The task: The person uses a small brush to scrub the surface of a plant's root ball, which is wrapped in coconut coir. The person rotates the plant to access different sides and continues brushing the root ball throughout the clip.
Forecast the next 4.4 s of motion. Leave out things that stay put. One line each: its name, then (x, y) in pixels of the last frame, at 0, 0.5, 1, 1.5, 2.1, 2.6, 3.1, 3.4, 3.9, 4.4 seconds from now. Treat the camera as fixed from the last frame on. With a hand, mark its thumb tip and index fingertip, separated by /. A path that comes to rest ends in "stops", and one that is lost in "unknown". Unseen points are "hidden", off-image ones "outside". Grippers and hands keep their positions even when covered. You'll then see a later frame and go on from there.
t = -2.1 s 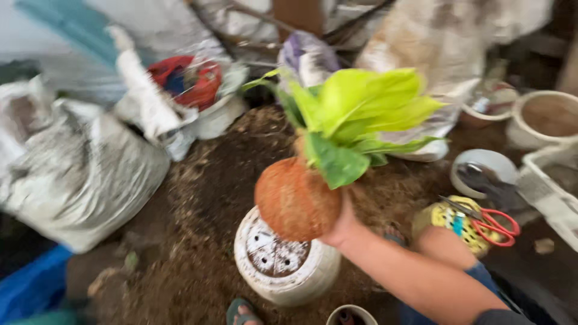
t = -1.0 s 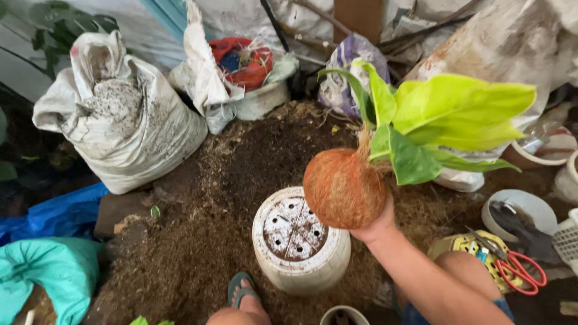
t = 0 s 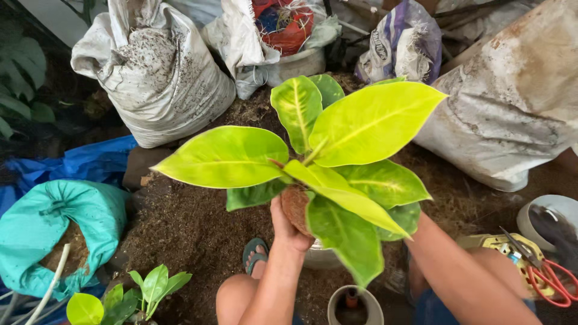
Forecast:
leafy plant with coir-wrapped root ball: (303, 172) (306, 177) (297, 174) (289, 169) (324, 158) (312, 172) (325, 167) (339, 175) (299, 185) (279, 181)
small dark scrubbing brush: hidden hidden hidden hidden (370, 177) (386, 158) hidden hidden hidden (333, 167)
left hand: (279, 182)/(308, 172) (279, 189)/(308, 176) (283, 193)/(305, 178) (280, 190)/(297, 174) (293, 199)/(295, 174) (293, 186)/(322, 172) unknown
right hand: (378, 166)/(356, 159) (361, 170)/(340, 167) (351, 177)/(332, 175) (354, 175)/(341, 169) (365, 173)/(350, 162) (387, 159)/(342, 162) (375, 170)/(357, 163) (377, 160)/(350, 162) (343, 175)/(327, 180) (346, 167)/(324, 176)

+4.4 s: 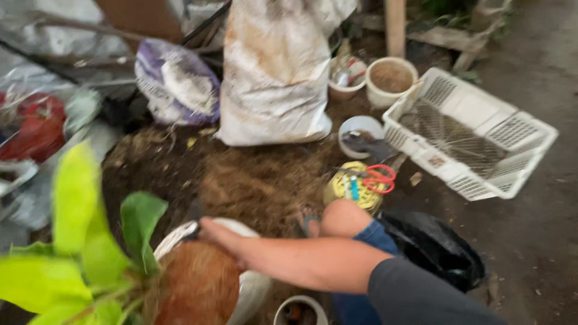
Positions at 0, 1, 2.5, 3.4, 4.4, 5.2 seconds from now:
leafy plant with coir-wrapped root ball: (144, 284) (180, 256) (181, 245) (208, 228) (196, 236) (179, 230)
right hand: (204, 218)/(193, 239) (219, 204)/(202, 212) unknown

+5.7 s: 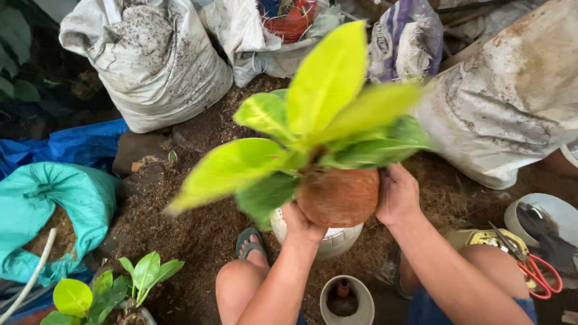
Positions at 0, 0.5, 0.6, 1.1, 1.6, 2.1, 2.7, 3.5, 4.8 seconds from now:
leafy plant with coir-wrapped root ball: (323, 161) (337, 165) (342, 168) (371, 163) (390, 151) (343, 172) (290, 173) (307, 175) (332, 175)
left hand: (291, 182)/(313, 168) (282, 182)/(304, 169) (273, 183)/(299, 168) (266, 197)/(297, 172) (289, 201)/(310, 176) (290, 187)/(316, 174) (264, 188)/(294, 171) (291, 188)/(322, 182) (290, 193)/(310, 176)
right hand: (390, 155)/(377, 144) (373, 160)/(347, 159) (372, 162)/(346, 164) (379, 167)/(347, 166) (393, 168)/(362, 157) (384, 167)/(357, 160) (378, 170)/(359, 161) (367, 173)/(346, 169) (374, 176)/(355, 169)

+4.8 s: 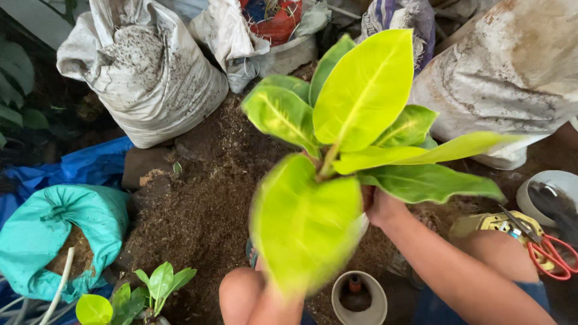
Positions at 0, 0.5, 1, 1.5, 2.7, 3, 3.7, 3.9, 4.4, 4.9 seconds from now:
leafy plant with coir-wrapped root ball: (327, 172) (325, 166) (339, 168) (323, 163) (339, 185) (336, 184) (342, 177) (348, 167) (359, 170) (359, 161)
left hand: (285, 193)/(304, 174) (313, 191)/(327, 177) (285, 187)/(319, 176) (285, 192)/(316, 177) unknown
right hand: (370, 170)/(351, 163) (357, 164)/(337, 164) (362, 153)/(337, 159) (377, 159)/(350, 158) (370, 174)/(363, 169) (368, 164)/(351, 163) (400, 172)/(382, 168) (387, 161)/(370, 159) (378, 155)/(362, 154) (373, 144)/(357, 144)

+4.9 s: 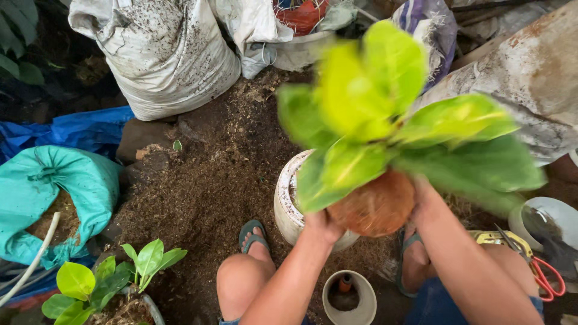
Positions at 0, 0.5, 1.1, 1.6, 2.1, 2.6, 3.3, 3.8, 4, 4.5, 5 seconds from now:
leafy plant with coir-wrapped root ball: (379, 158) (363, 145) (352, 154) (355, 163) (339, 154) (345, 155) (329, 148) (357, 165) (342, 158) (324, 153) (338, 150)
small dark scrubbing brush: hidden hidden hidden hidden hidden hidden hidden hidden hidden (382, 186) (379, 170)
left hand: (314, 177)/(341, 170) (323, 174)/(342, 168) (300, 176)/(327, 162) (300, 173)/(335, 161) (289, 176)/(314, 159) (301, 181)/(326, 165) (301, 171)/(328, 161) (312, 175)/(336, 167) (325, 204)/(333, 163) (290, 174)/(316, 158) (295, 184)/(313, 161)
right hand: (395, 142)/(377, 141) (386, 158)/(369, 153) (376, 159)/(361, 156) (382, 154)/(366, 152) (383, 175)/(369, 162) (395, 164)/(376, 153) (404, 149)/(382, 137) (387, 155)/(373, 143) (383, 157)/(370, 145) (383, 187)/(367, 171) (377, 175)/(363, 164)

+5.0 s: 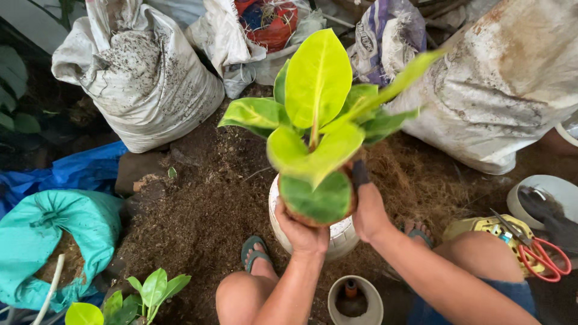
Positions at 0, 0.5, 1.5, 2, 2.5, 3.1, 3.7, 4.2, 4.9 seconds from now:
leafy plant with coir-wrapped root ball: (316, 158) (313, 173) (324, 156) (249, 177) (209, 187) (239, 199) (282, 230) (224, 203) (275, 213)
small dark scrubbing brush: (359, 172) hidden hidden (392, 160) (316, 253) (361, 291) (326, 195) (310, 273) (298, 169)
left hand: (277, 198)/(294, 173) (286, 184)/(313, 174) (330, 194)/(312, 172) (235, 170)/(260, 158) (187, 181)/(215, 164) (236, 192)/(254, 181) (282, 235)/(290, 211) (209, 199)/(236, 181) (251, 214)/(274, 196)
right hand: (358, 177)/(344, 168) (358, 172)/(338, 170) (373, 165)/(350, 162) (384, 169)/(376, 154) (330, 253)/(308, 254) (402, 310)/(394, 285) (325, 194)/(315, 186) (320, 278)/(314, 267) (311, 193)/(306, 187)

